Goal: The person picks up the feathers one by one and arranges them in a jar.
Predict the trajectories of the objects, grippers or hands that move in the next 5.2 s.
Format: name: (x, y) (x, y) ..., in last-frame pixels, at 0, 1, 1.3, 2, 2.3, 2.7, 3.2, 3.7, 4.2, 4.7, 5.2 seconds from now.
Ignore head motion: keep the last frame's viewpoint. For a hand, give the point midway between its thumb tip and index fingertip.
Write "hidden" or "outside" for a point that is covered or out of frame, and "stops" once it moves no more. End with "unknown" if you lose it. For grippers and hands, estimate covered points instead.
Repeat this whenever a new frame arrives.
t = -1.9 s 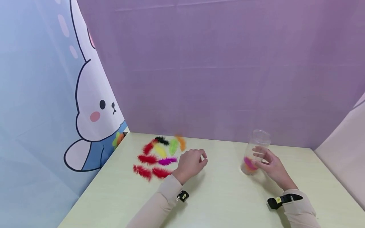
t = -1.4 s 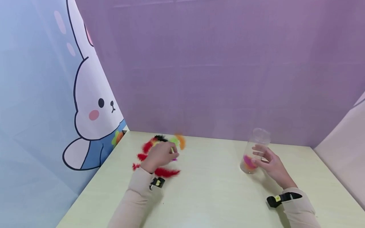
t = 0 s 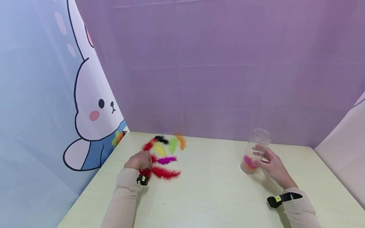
red feather: (165, 173) (177, 165) (184, 158) (196, 156) (198, 157) (200, 157) (205, 155) (204, 150) (214, 143) (229, 136) (243, 132)
left hand: (147, 168) (161, 158) (168, 153) (180, 151) (182, 151) (184, 151) (188, 151) (194, 147) (203, 140) (217, 134) (230, 130)

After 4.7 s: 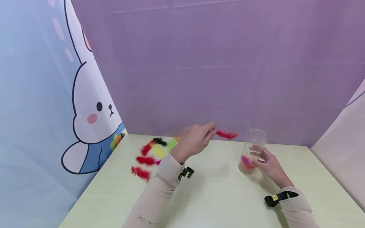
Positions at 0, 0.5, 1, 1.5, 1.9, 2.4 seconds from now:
red feather: (226, 135) (240, 130) (250, 131) (253, 132) (255, 133) (256, 134)
left hand: (215, 134) (227, 129) (236, 129) (241, 128) stops

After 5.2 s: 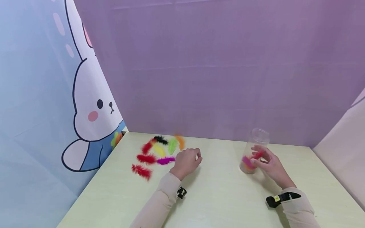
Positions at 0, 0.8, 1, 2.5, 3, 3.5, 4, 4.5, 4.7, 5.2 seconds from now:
magenta feather: (166, 161) (166, 161) (166, 161) (175, 161) (181, 158) (183, 156) (186, 153) (189, 156) (191, 155) (198, 153)
left hand: (200, 158) (174, 155) (173, 157) (177, 153) (178, 149) (179, 148) (180, 147) (180, 146) (181, 146) (186, 145)

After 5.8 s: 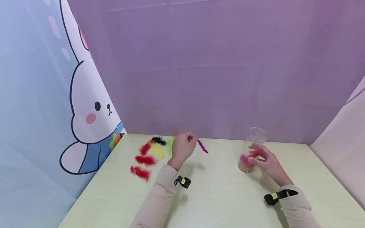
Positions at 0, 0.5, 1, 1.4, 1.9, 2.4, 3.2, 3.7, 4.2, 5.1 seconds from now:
magenta feather: (202, 146) (216, 139) (230, 132) (239, 127) (246, 122) (251, 125) (253, 137) (252, 143) stops
left hand: (196, 139) (209, 132) (223, 125) (231, 119) (239, 115) (246, 118) (250, 126) (244, 130) (231, 142) (188, 149)

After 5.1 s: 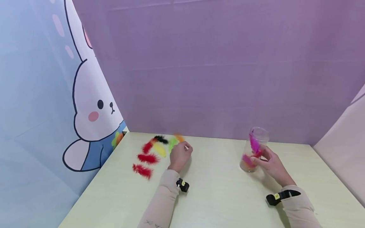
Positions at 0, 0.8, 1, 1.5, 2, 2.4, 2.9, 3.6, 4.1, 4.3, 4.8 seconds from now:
lime green feather: (173, 144) (173, 144) (173, 144) (173, 144) (175, 141) (178, 137) (189, 134) (194, 129) (198, 127) (203, 128) (214, 133)
left hand: (190, 149) (171, 151) (170, 154) (168, 156) (169, 152) (174, 150) (175, 145) (182, 143) (187, 140) (189, 140) (197, 139)

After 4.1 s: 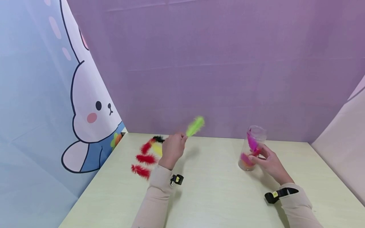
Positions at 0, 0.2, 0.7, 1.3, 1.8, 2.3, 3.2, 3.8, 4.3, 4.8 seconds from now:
lime green feather: (196, 126) (200, 127) (211, 132) (223, 126) (236, 123) (249, 126) (256, 133) (258, 141) (258, 143) (258, 144)
left hand: (185, 139) (187, 139) (195, 139) (207, 131) (218, 125) (226, 122) (246, 123) (253, 131) stops

